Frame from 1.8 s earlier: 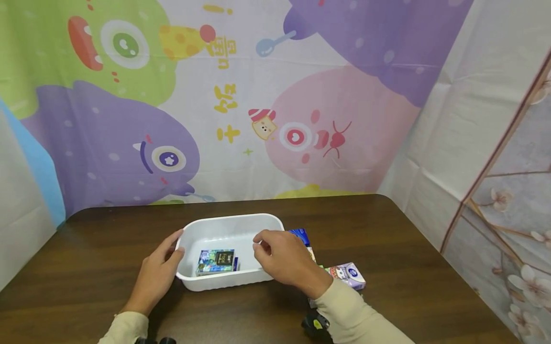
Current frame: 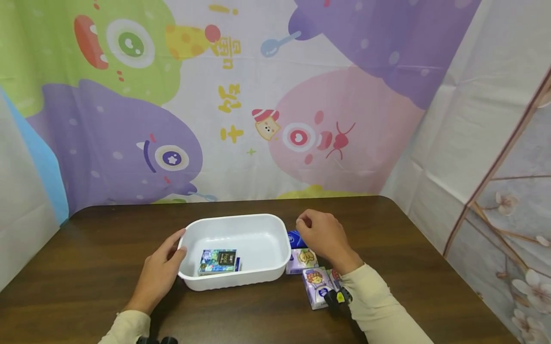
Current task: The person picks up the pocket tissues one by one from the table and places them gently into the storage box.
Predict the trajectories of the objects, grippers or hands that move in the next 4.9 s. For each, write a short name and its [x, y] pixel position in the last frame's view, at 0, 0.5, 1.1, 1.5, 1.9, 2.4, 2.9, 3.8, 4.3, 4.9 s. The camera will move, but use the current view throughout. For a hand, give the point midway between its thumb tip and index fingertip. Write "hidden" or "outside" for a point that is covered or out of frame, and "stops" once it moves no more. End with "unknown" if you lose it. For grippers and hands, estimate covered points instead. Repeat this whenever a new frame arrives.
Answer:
right hand: [295, 220] [298, 221] [299, 226] [298, 229] [297, 231] [297, 230] [298, 227] [298, 225] stops

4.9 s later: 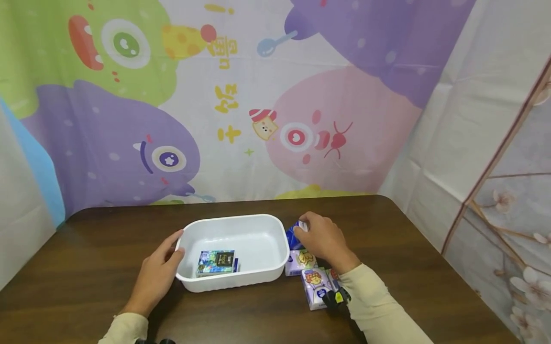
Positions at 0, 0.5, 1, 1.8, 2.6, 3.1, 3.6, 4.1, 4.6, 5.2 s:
dark blue pocket tissue pack: [295, 236] [297, 230] [296, 229] [282, 230] [264, 243] [258, 251] [253, 255] stops
right hand: [295, 221] [299, 211] [298, 207] [287, 213] [269, 226] [262, 234] [258, 241] stops

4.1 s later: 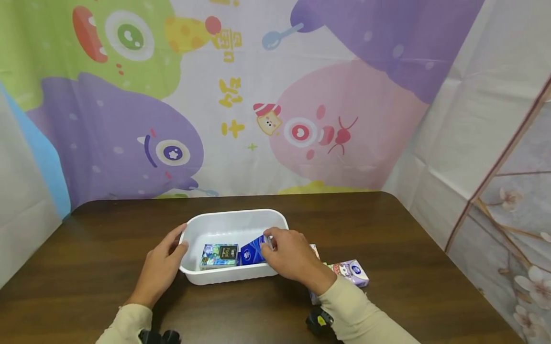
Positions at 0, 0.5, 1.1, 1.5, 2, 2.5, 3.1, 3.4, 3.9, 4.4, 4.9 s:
right hand: [261, 237] [263, 238] [262, 238] [262, 238] [262, 239] [261, 240] [260, 243] [262, 241] [276, 224] [290, 222] [295, 226]

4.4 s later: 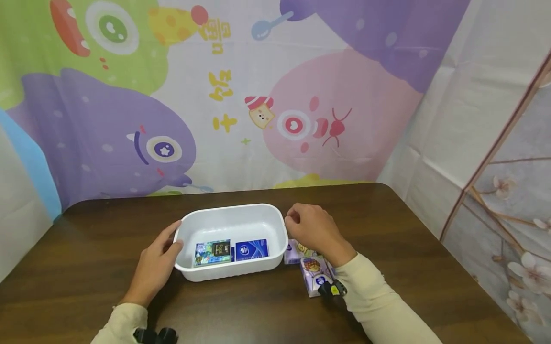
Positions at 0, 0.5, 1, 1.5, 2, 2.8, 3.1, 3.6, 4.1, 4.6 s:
right hand: [285, 217] [290, 221] [286, 236] [287, 239] [291, 243] [291, 236] [293, 231] [291, 231] [289, 227] [290, 223]

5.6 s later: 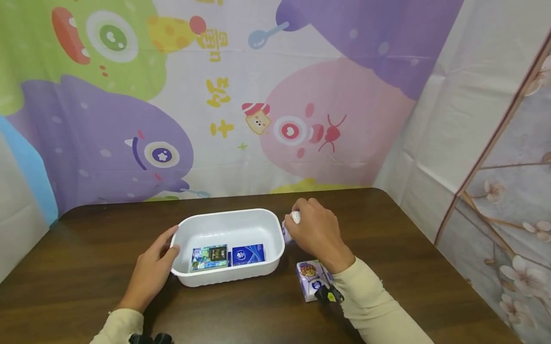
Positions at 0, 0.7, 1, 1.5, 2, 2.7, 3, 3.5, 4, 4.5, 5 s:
lilac tissue pack with yellow cartoon: [288, 229] [283, 221] [278, 223] [272, 229] [265, 235] [258, 243] [257, 246] [254, 248] stops
right hand: [289, 214] [286, 206] [283, 208] [278, 213] [270, 219] [264, 225] [262, 227] [261, 229] stops

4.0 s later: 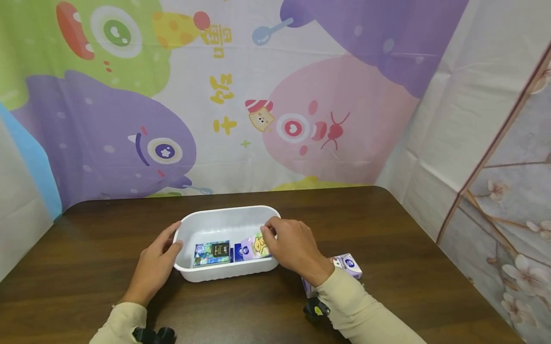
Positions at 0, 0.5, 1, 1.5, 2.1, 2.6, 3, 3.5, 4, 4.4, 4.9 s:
right hand: [261, 227] [260, 229] [260, 229] [261, 231] [261, 233] [260, 232] [262, 231] [267, 230] [276, 230] [280, 230] [288, 230]

